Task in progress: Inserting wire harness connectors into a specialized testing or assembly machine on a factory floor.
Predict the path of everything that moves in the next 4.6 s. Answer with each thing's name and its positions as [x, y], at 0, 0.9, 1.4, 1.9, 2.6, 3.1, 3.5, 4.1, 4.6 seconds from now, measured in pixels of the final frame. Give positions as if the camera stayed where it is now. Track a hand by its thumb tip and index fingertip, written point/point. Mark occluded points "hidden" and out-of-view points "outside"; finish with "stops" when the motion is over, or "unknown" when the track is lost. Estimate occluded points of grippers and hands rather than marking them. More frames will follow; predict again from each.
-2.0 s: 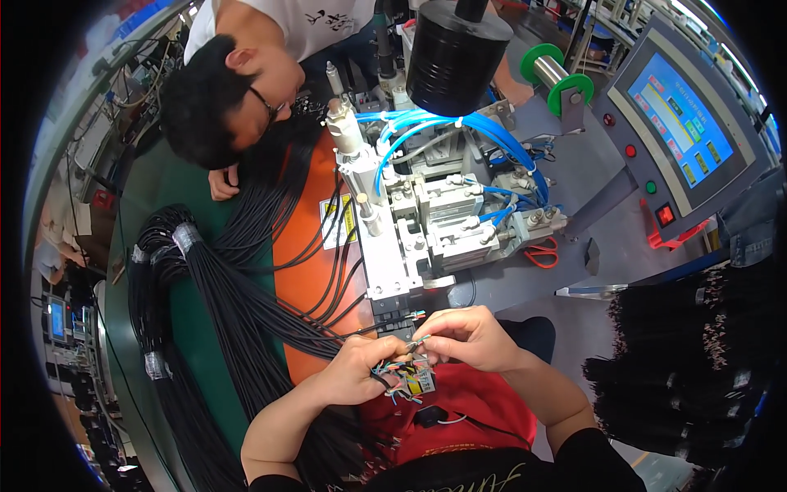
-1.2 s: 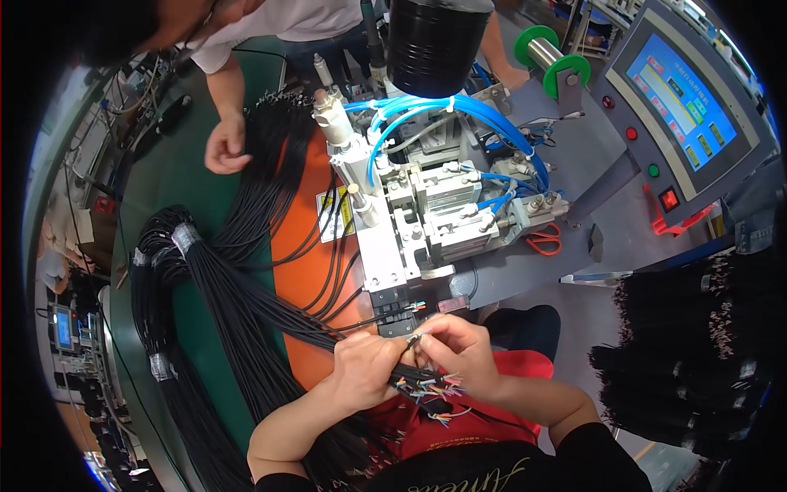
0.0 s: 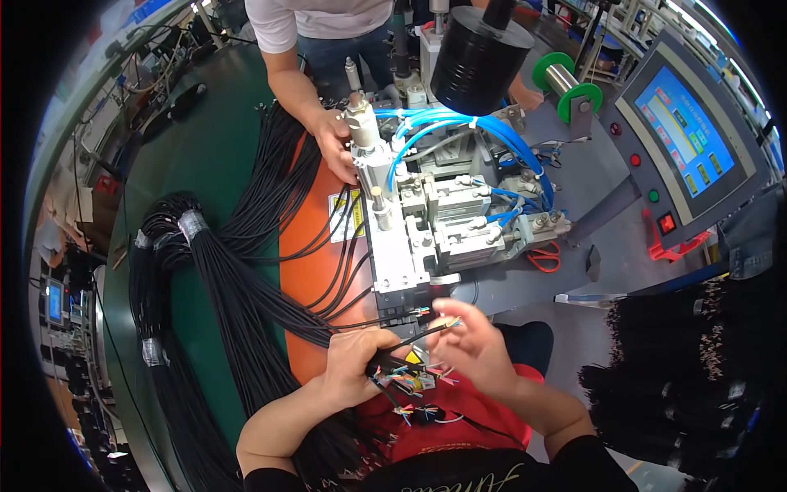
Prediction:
left hand: [403, 357]/[395, 340] [402, 351]/[413, 337] [392, 358]/[409, 338] [395, 347]/[403, 331] [398, 344]/[402, 332] [395, 355]/[400, 335] [395, 349]/[398, 340] [397, 352]/[400, 344] [403, 350]/[406, 337]
right hand: [437, 352]/[433, 339] [435, 347]/[418, 331] [421, 344]/[413, 335] [416, 326]/[410, 325] [413, 330]/[403, 316] [420, 324]/[405, 314] [419, 326]/[401, 325] [418, 336]/[408, 326] [421, 337]/[412, 327]

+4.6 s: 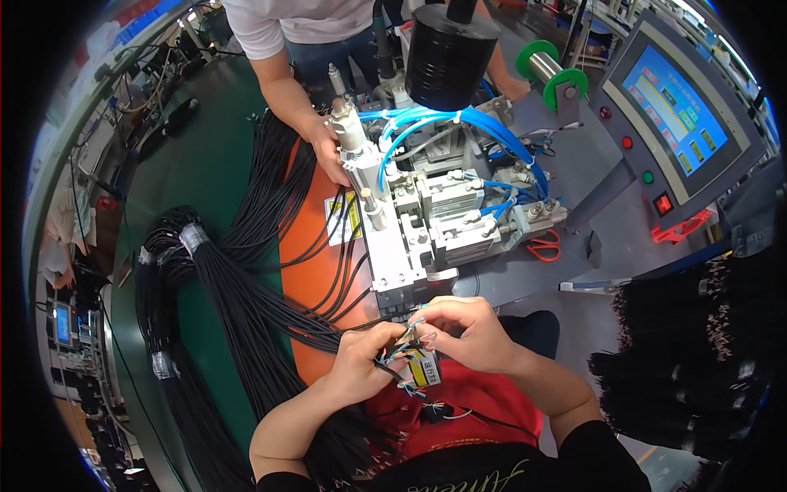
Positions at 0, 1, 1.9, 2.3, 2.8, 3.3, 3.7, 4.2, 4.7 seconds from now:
left hand: [407, 347]/[409, 334] [401, 342]/[409, 337] [410, 354]/[408, 337] [407, 358]/[410, 341] [393, 347]/[396, 329] [397, 348]/[393, 331] [409, 354]/[412, 331] [414, 360]/[417, 334] [412, 360]/[410, 338]
right hand: [423, 333]/[414, 324] [420, 327]/[406, 323] [412, 337]/[412, 323] [422, 325]/[417, 316] [435, 334]/[433, 329] [443, 378]/[440, 363] [428, 333]/[417, 322] [425, 336]/[420, 328] [420, 343]/[407, 328]

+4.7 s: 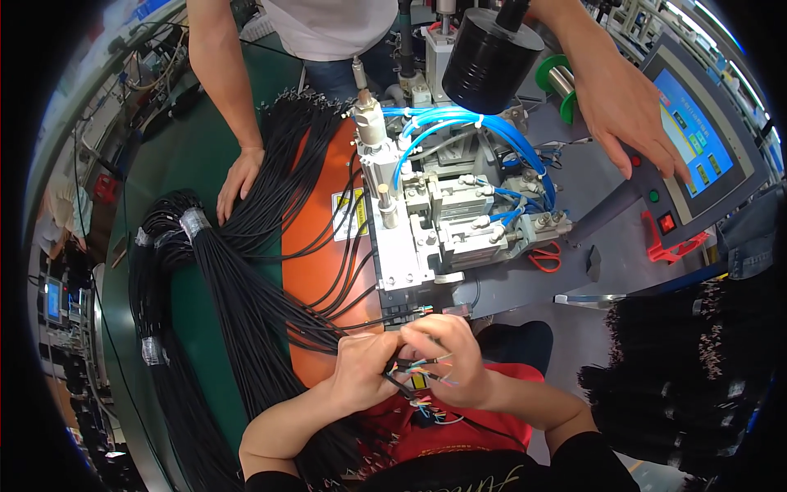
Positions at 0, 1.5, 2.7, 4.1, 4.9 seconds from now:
bunch of black cables with colored wire ends: [312, 330] [310, 327] [308, 330] [304, 316] [305, 333]
left hand: [411, 361]/[410, 339] [412, 355]/[407, 341] [397, 344]/[397, 350] [388, 334]/[385, 320] [406, 342]/[413, 330]
right hand: [420, 344]/[410, 329] [417, 339]/[413, 338] [423, 332]/[407, 328] [434, 380]/[434, 371] [431, 319]/[416, 313]

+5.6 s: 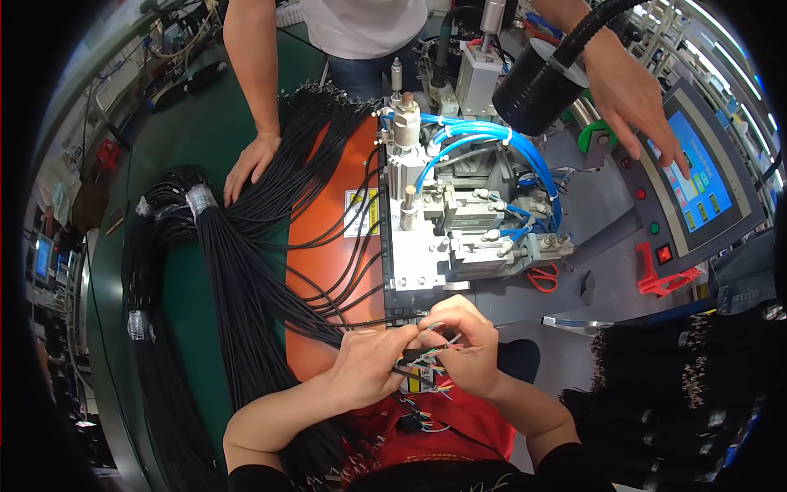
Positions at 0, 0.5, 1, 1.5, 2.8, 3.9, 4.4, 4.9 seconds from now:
bunch of black cables with colored wire ends: [314, 327] [316, 327] [305, 326] [293, 316] [295, 315] [300, 306] [310, 312] [312, 309]
left hand: [414, 346]/[421, 332] [409, 351]/[409, 352] [363, 400]/[385, 378] [357, 394]/[381, 368] [366, 353]/[384, 318] [375, 362]/[382, 343] [387, 367]/[397, 346] [392, 361]/[396, 346]
right hand: [425, 335]/[419, 322] [433, 329]/[417, 322] [444, 343]/[444, 332] [420, 388]/[421, 380] [421, 314]/[419, 319] [419, 345]/[418, 335] [497, 318]/[498, 307] unknown

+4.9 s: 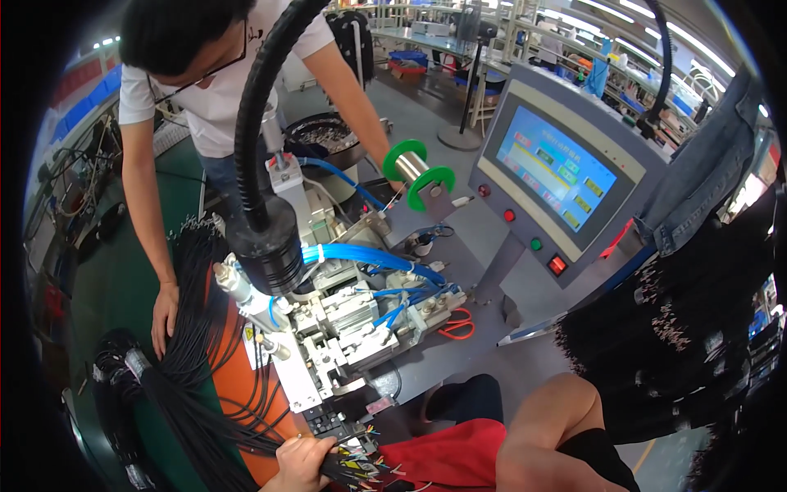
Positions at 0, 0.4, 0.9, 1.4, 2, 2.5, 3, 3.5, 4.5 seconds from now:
bunch of black cables with colored wire ends: [251, 439] [252, 445] [253, 445] [252, 445] [257, 444] [265, 451] [265, 456] stops
left hand: [338, 458]/[333, 447] [333, 464]/[336, 444] [333, 468]/[336, 443] [337, 465]/[334, 444] [345, 464]/[339, 441] [352, 466]/[344, 440] [347, 468]/[340, 443] [351, 464]/[339, 445] [341, 465]/[340, 436]

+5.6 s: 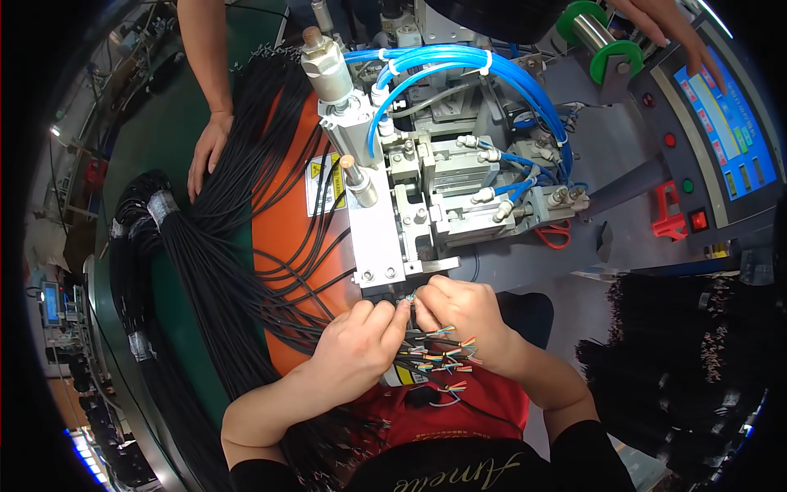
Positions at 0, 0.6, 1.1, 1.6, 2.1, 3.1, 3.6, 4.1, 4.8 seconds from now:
bunch of black cables with colored wire ends: [293, 327] [290, 322] [276, 319] [253, 307] [264, 310] [292, 325] stops
left hand: [383, 346]/[407, 303] [384, 335]/[403, 301] [375, 334]/[397, 304] [341, 339]/[357, 309] [366, 353]/[362, 331] [400, 339]/[400, 323] [392, 346]/[398, 323] [388, 351]/[393, 327] [393, 344]/[394, 327]
right hand: [422, 303]/[425, 301] [418, 301]/[420, 296] [415, 304]/[420, 300] [409, 299]/[416, 299] [416, 314]/[421, 309] [418, 314]/[410, 306] [419, 318]/[413, 317] [419, 327]/[418, 323] [421, 319]/[410, 325]

